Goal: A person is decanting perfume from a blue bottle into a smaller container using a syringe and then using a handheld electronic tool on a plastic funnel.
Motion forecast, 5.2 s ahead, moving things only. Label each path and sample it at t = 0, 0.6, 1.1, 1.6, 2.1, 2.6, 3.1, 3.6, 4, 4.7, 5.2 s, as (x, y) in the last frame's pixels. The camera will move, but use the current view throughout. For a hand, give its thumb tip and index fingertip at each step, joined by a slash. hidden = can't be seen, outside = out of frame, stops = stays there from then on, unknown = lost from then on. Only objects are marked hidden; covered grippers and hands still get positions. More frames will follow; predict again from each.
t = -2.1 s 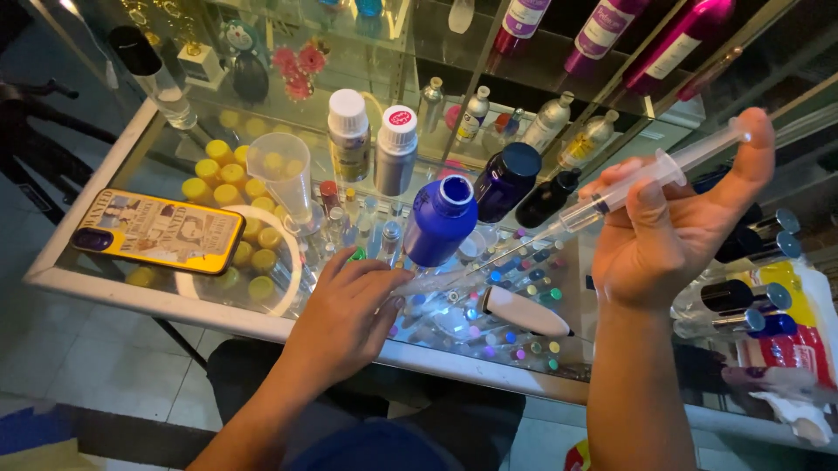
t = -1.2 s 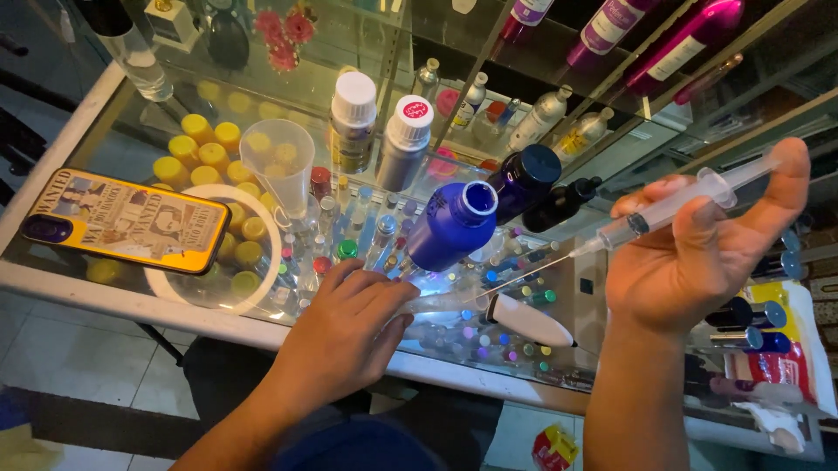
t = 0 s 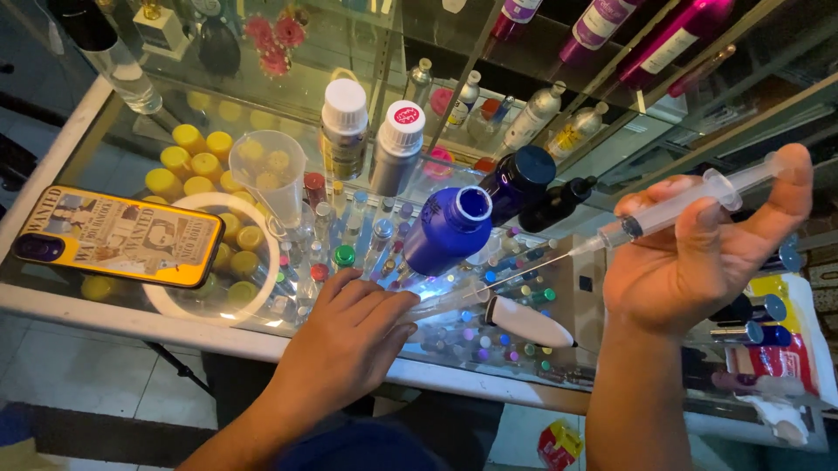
clear plastic syringe: (674, 208) (674, 211) (671, 212) (667, 214) (667, 213) (665, 215) (662, 217) (657, 218) (653, 221) (650, 224) (749, 290)
clear graduated cylinder: (439, 305) (439, 309) (439, 311) (441, 309) (439, 309) (438, 307) (440, 307) (443, 303) (443, 301) (440, 294) (420, 302)
left hand: (411, 327)/(413, 305) (421, 337)/(410, 310) (414, 329)/(409, 308) (407, 328)/(415, 303) (415, 329)/(405, 314) (420, 336)/(402, 321) (416, 330)/(406, 313) (413, 329)/(412, 306) (410, 324)/(412, 301) (407, 319)/(406, 297) (407, 317)/(401, 295)
right hand: (704, 198)/(795, 159) (706, 203)/(789, 164) (705, 199)/(777, 156) (699, 200)/(771, 157) (701, 202)/(770, 166) (701, 199)/(769, 168) (697, 201)/(760, 169) (691, 201)/(749, 171) (681, 202)/(741, 175) (678, 205)/(740, 188) (785, 301)/(766, 287)

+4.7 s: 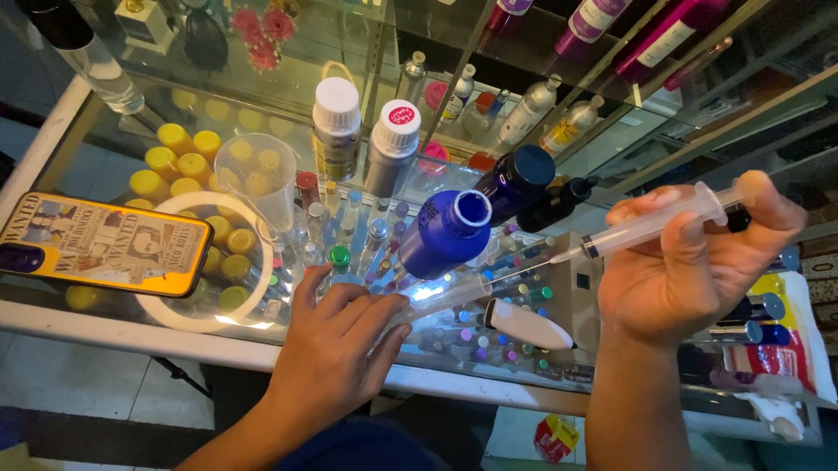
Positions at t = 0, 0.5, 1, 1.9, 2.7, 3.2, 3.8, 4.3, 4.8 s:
clear plastic syringe: (652, 226) (753, 295) (526, 284) hidden hidden (517, 291) stops
clear graduated cylinder: (437, 301) (417, 310) (408, 319) (418, 323) (497, 324) (575, 240) (565, 240) (541, 234) (548, 234)
clear plastic measuring cup: (257, 179) (257, 179) (257, 179) (257, 179) (257, 179) (264, 184) (381, 162) (414, 203) (425, 211)
left hand: (404, 327)/(402, 306) (403, 325)/(398, 303) (407, 330)/(399, 308) (414, 337)/(399, 318) (361, 393)/(337, 322) (320, 231)/(221, 120) (448, 224)/(417, 108) (448, 251)/(446, 140) (463, 245)/(454, 162)
right hand: (684, 211)/(748, 193) (795, 312)/(774, 296) (530, 293)/(522, 268) (474, 363)/(456, 310) (501, 338)/(483, 318) (575, 244)/(573, 241) (564, 243)/(560, 236) (536, 243)/(533, 224) (533, 239)/(534, 216)

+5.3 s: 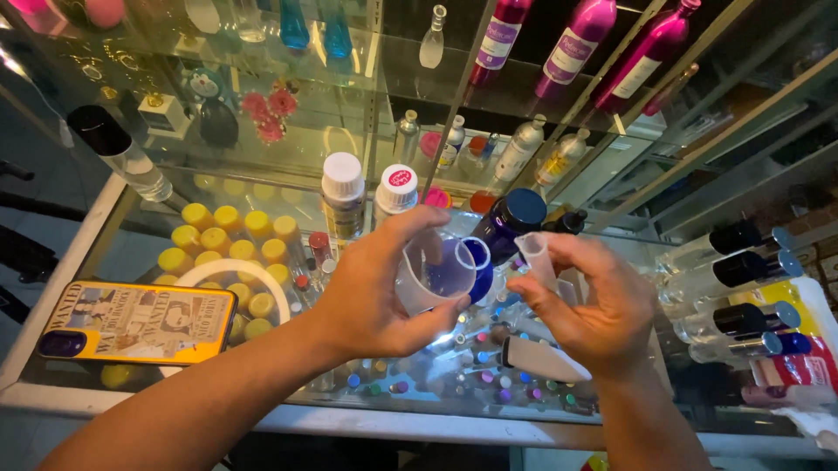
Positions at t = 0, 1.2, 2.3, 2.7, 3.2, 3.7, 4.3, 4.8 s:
left hand: (465, 302)/(447, 216) (468, 308)/(452, 231) (466, 303)/(455, 237) stops
right hand: (516, 273)/(542, 234) (521, 274)/(537, 261) (520, 267)/(540, 262) (521, 267)/(541, 262) (522, 265)/(541, 261) (525, 261)/(543, 264) (527, 263)/(542, 266) (532, 263)/(543, 264)

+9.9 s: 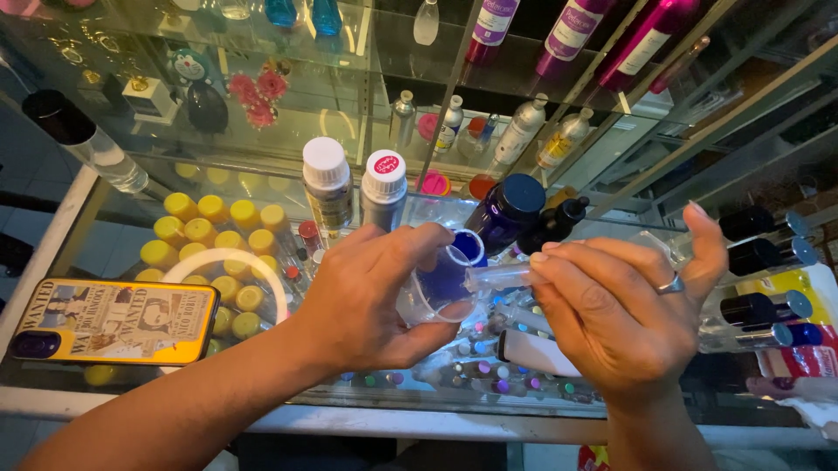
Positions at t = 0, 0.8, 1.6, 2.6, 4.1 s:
clear graduated cylinder: (526, 275) (527, 277) (513, 288) (517, 297) (559, 278)
clear plastic measuring cup: (435, 287) (436, 294) (449, 321) (454, 323) (358, 323)
left hand: (465, 308)/(449, 239) (466, 311)/(452, 251) (474, 323)/(463, 271) (476, 322)/(466, 271) (417, 347)/(358, 269)
right hand: (532, 261)/(541, 267) (545, 254)/(535, 267) (525, 278)/(534, 278) (527, 276)/(534, 283) (553, 293)/(565, 274)

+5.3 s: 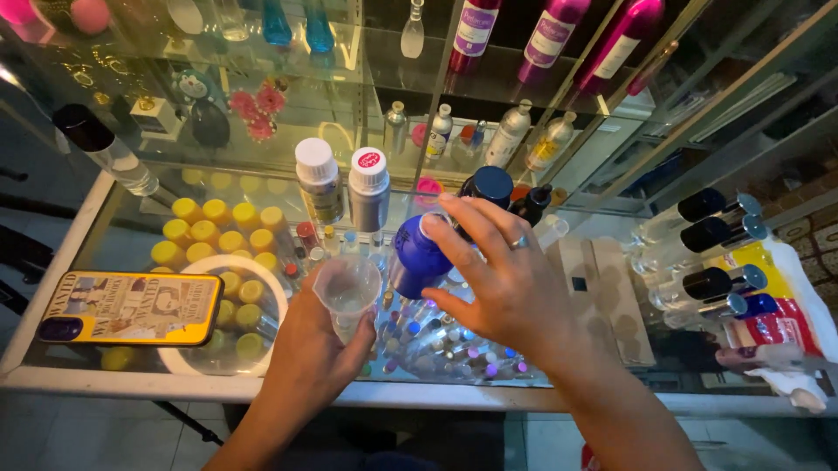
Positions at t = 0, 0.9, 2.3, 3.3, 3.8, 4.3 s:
clear plastic measuring cup: (348, 293) (350, 276) (350, 286) (379, 277) (409, 294) (407, 301)
white handheld electric mixer: (515, 329) (515, 329) (559, 385) (585, 192) (660, 196) (571, 209)
open blue bottle: (422, 254) (419, 227) stops
left hand: (370, 314)/(356, 268) (367, 316)/(341, 260) (368, 323)/(342, 262) (369, 324)/(384, 283) (387, 341)/(404, 302) (384, 344)/(396, 309)
right hand: (423, 292)/(429, 224) (480, 234)/(479, 217) (547, 425)/(543, 350) (586, 228)/(570, 143) (659, 236)/(663, 173) (550, 243)/(566, 182)

